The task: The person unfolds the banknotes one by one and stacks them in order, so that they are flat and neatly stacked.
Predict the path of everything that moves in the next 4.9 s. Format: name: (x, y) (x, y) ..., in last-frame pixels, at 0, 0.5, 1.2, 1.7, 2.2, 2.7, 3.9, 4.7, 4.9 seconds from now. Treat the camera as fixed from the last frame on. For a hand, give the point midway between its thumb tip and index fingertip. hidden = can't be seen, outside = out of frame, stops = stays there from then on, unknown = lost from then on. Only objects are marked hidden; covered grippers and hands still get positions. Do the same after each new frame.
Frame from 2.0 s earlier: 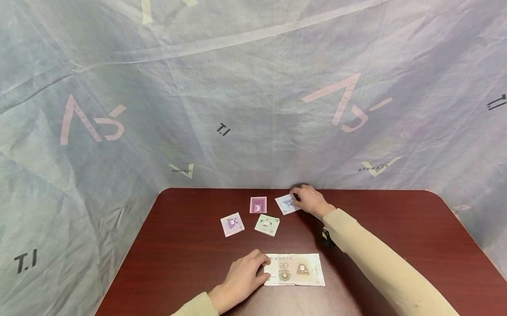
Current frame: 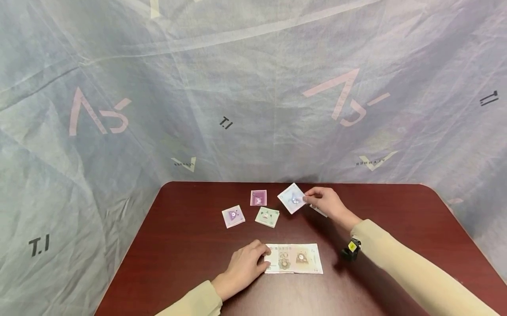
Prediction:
blue 10 banknote: (292, 198) (294, 204) (295, 209) (288, 213) (292, 219) (295, 219) stops
left hand: (269, 260) (268, 246) (283, 221) (282, 225) (282, 228) (283, 227) (283, 221) (272, 223) (270, 221)
right hand: (305, 199) (308, 208) (304, 222) (306, 211) (301, 214) (304, 218) (316, 219) (323, 219) (323, 220)

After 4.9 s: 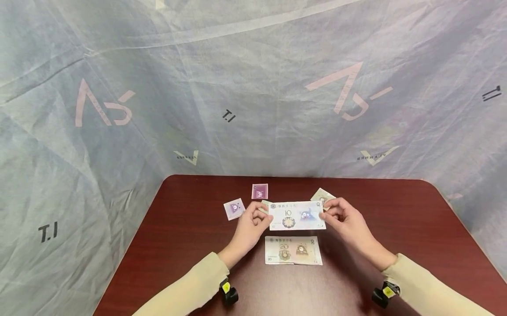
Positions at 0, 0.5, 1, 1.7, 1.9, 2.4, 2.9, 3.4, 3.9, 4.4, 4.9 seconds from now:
blue 10 banknote: (297, 216) (295, 233) (293, 247) (293, 250) stops
left hand: (271, 215) (273, 234) (271, 248) (270, 250) (270, 250) (273, 252) (273, 254) (254, 227) (240, 217) (230, 208) (229, 207)
right hand: (324, 213) (318, 234) (314, 248) (312, 250) (313, 252) stops

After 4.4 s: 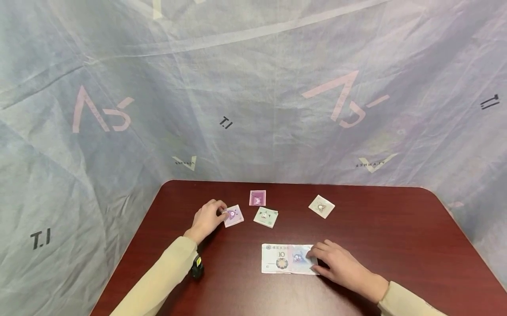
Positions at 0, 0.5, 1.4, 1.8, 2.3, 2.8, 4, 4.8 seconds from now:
light purple 5 banknote: (233, 216) (233, 215) (232, 215) (231, 214) (240, 209) (263, 218) (289, 228) (290, 227)
left hand: (228, 213) (226, 213) (223, 214) (222, 213) (233, 217) (254, 226) (280, 236) (282, 236)
right hand: (311, 264) (310, 264) (310, 264) (310, 264) (309, 263) (308, 262) (302, 228) (303, 231)

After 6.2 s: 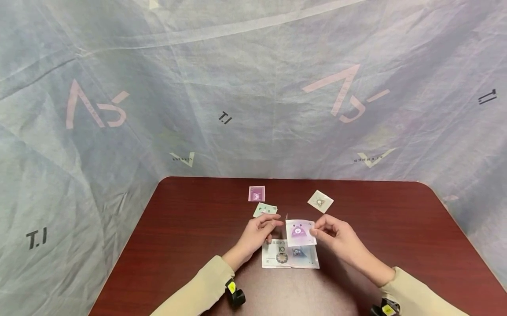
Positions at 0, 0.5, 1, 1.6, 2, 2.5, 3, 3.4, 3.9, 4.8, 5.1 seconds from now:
light purple 5 banknote: (298, 232) (295, 230) (294, 232) (292, 241) (290, 249) stops
left hand: (280, 221) (278, 227) (271, 229) (269, 238) (268, 247) (268, 250) (268, 250) (268, 249) (268, 250) (256, 217) (257, 215)
right hand: (313, 233) (317, 232) (318, 233) (317, 241) (311, 251) (311, 253) (309, 252) (308, 252) (309, 255) stops

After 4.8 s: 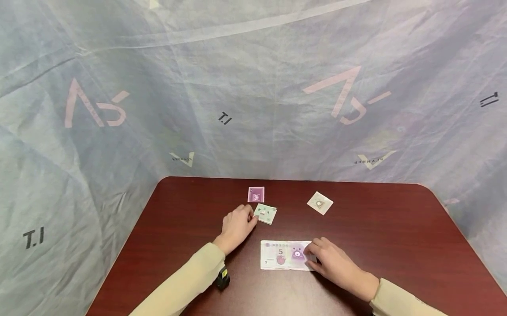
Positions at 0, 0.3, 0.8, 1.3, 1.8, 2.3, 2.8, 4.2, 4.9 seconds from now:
green 2 banknote: (265, 213) (265, 213) (261, 211) (261, 211) (262, 213) (270, 217) (282, 221) (286, 219) (288, 226)
left hand: (255, 218) (257, 216) (253, 213) (253, 212) (252, 214) (260, 222) (272, 226) (277, 228) (273, 221)
right hand: (307, 259) (307, 259) (307, 257) (307, 257) (307, 259) (307, 259) (306, 237) (298, 222) (304, 226)

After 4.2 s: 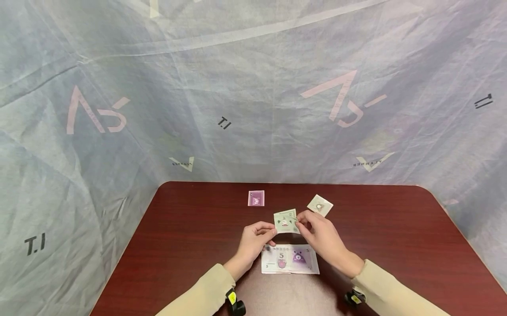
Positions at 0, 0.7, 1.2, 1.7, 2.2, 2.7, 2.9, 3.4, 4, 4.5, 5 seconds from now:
green 2 banknote: (286, 221) (289, 229) (292, 227) (292, 235) (290, 244) (289, 255) stops
left hand: (278, 231) (273, 223) (275, 226) (267, 233) (269, 244) (270, 257) stops
right hand: (298, 224) (304, 229) (315, 224) (318, 233) (313, 245) (310, 256) (310, 257) (309, 259) (313, 242) (328, 206) (329, 206)

